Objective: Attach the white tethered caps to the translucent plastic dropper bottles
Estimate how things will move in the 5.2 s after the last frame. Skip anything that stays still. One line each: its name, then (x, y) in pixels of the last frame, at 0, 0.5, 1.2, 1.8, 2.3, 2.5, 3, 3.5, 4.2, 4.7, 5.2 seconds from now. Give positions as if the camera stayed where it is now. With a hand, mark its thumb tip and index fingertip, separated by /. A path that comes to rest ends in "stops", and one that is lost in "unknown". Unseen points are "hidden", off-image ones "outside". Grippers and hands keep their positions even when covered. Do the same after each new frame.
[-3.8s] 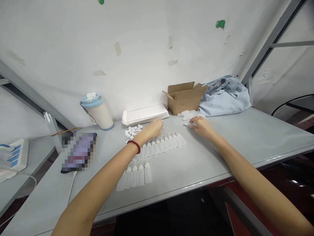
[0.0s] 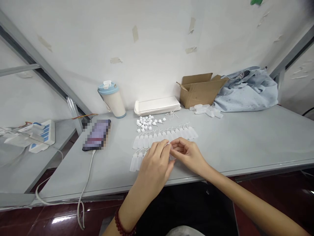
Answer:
translucent dropper bottle: (172, 151) (164, 160) stops
translucent dropper bottle: hidden hidden hidden hidden hidden hidden (199, 109) (199, 111) (192, 121) (167, 148) (169, 145)
white nozzle with thin tether: hidden hidden hidden hidden hidden hidden (170, 112) (170, 113) (160, 111) (159, 135) (163, 139)
left hand: (170, 159)/(174, 147) (162, 167)/(168, 156) (161, 166)/(166, 154) (158, 167)/(163, 149) (158, 168)/(162, 150) (162, 168)/(163, 150) (171, 116)/(170, 114) (171, 116)/(170, 113) (157, 114)/(162, 111) (161, 138)/(160, 137) (164, 142)/(164, 142)
right hand: (169, 150)/(169, 147) (169, 154)/(167, 159) (169, 157)/(163, 152) (169, 157)/(163, 151) (170, 160)/(163, 152) (171, 159)/(163, 151) (201, 113)/(197, 113) (205, 114)/(198, 112) (188, 122)/(186, 118) (167, 154)/(164, 147) (171, 151)/(168, 144)

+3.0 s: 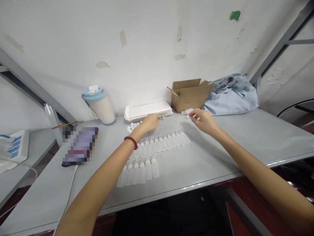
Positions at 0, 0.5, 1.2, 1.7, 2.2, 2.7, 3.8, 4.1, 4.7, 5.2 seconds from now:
translucent dropper bottle: (190, 114) (191, 116) (185, 127) (159, 159) (161, 157) (163, 158) (168, 156) (167, 161) (162, 174) (162, 171)
white nozzle with thin tether: (162, 118) (162, 119) (152, 117) (150, 145) (155, 149) (160, 153) (166, 148) hidden hidden hidden
left hand: (164, 122)/(162, 120) (164, 122)/(163, 118) (149, 120)/(154, 117) (153, 149)/(151, 147) (156, 152)/(156, 153) (161, 156)/(161, 155) (163, 163)/(171, 152) (168, 169)/(171, 157) (161, 180)/(167, 165) (162, 175)/(165, 164)
right hand: (193, 118)/(189, 118) (197, 119)/(190, 117) (180, 128)/(179, 123) (160, 164)/(157, 157) (164, 162)/(161, 155) (164, 162)/(161, 157) (165, 156)/(166, 151) (165, 159)/(168, 157) (168, 162)/(166, 169) (167, 161)/(163, 167)

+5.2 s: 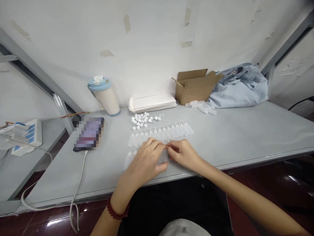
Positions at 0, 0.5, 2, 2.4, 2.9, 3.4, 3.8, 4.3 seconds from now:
translucent dropper bottle: hidden hidden (185, 118) (167, 134) (166, 141) stops
white nozzle with thin tether: hidden hidden (165, 116) (161, 131) (163, 138) (165, 138) (165, 139) (163, 141)
left hand: (165, 161)/(168, 151) (163, 161)/(167, 151) (165, 118)/(166, 117) (161, 134)/(164, 133) (160, 140)/(166, 141) (162, 144)/(168, 141) (162, 142)/(167, 142) (164, 143)/(166, 138)
right hand: (170, 149)/(166, 154) (169, 149)/(163, 150) (185, 120)/(184, 116) (172, 136)/(169, 130) (168, 145)/(163, 135) (169, 144)/(167, 136) stops

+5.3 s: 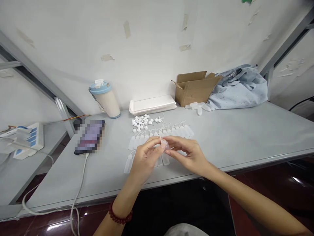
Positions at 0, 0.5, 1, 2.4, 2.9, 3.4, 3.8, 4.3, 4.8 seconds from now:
translucent dropper bottle: (165, 146) (172, 144) (174, 157) (170, 153) (171, 157) stops
translucent dropper bottle: hidden hidden hidden hidden (201, 110) (199, 112) (198, 111) (171, 138) (175, 146)
white nozzle with thin tether: (162, 141) (169, 136) hidden (168, 146) (168, 148) (168, 148) (168, 148) hidden hidden
white nozzle with thin tether: hidden hidden hidden hidden hidden (164, 114) (165, 112) (164, 136) (168, 143)
left hand: (164, 144)/(171, 143) (172, 153)/(175, 138) (175, 161)/(178, 148) (173, 159)/(170, 147) (155, 121)/(156, 125) (167, 118)/(165, 115) (163, 109)/(165, 109) (166, 138)/(164, 137) (167, 142)/(166, 141)
right hand: (167, 152)/(162, 138) (168, 144)/(167, 139) (172, 150)/(173, 152) (173, 151)/(171, 148) (200, 112)/(197, 111) (203, 114)/(197, 111) (202, 113)/(197, 111) (176, 143)/(172, 138) (177, 151)/(172, 143)

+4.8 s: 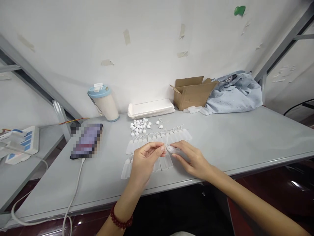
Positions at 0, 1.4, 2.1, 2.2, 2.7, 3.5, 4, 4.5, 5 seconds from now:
translucent dropper bottle: (173, 150) (174, 152) (175, 152) (175, 151) (177, 151) (178, 161) (175, 160) stops
white nozzle with thin tether: (166, 147) (167, 150) (170, 149) (171, 148) (175, 145) hidden hidden (171, 152) (171, 152)
left hand: (164, 147)/(164, 145) (172, 151)/(173, 147) (172, 151)/(171, 144) (171, 150)/(168, 144) (178, 160)/(179, 146) (178, 168)/(180, 157) (175, 165)/(177, 155) (171, 163)/(170, 146) (161, 121)/(161, 119)
right hand: (175, 156)/(169, 148) (177, 156)/(173, 146) (176, 158)/(173, 146) (177, 157)/(173, 146) (175, 152)/(176, 148) (181, 148)/(183, 158) (180, 147)/(180, 159) (183, 145)/(182, 159) (192, 109)/(189, 108)

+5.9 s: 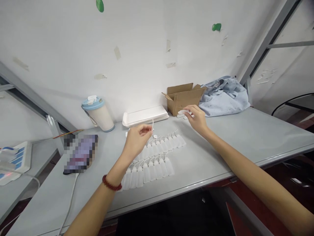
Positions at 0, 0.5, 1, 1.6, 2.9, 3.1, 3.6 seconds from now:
translucent dropper bottle: (183, 113) (160, 147) (158, 155) (161, 160) (167, 120) (170, 119) (168, 135)
white nozzle with thin tether: (153, 125) (152, 147) (152, 150) (155, 156) (164, 117) (165, 115) (162, 130)
left hand: (152, 131)/(153, 130) (151, 147)/(152, 149) (152, 150)/(153, 152) (157, 157)/(159, 155) (150, 133)/(154, 133) unknown
right hand: (185, 112)/(181, 111) (166, 149)/(167, 146) (161, 157)/(163, 154) (158, 167)/(161, 156) (166, 123)/(166, 120) (168, 120)/(168, 120) (165, 130)/(162, 135)

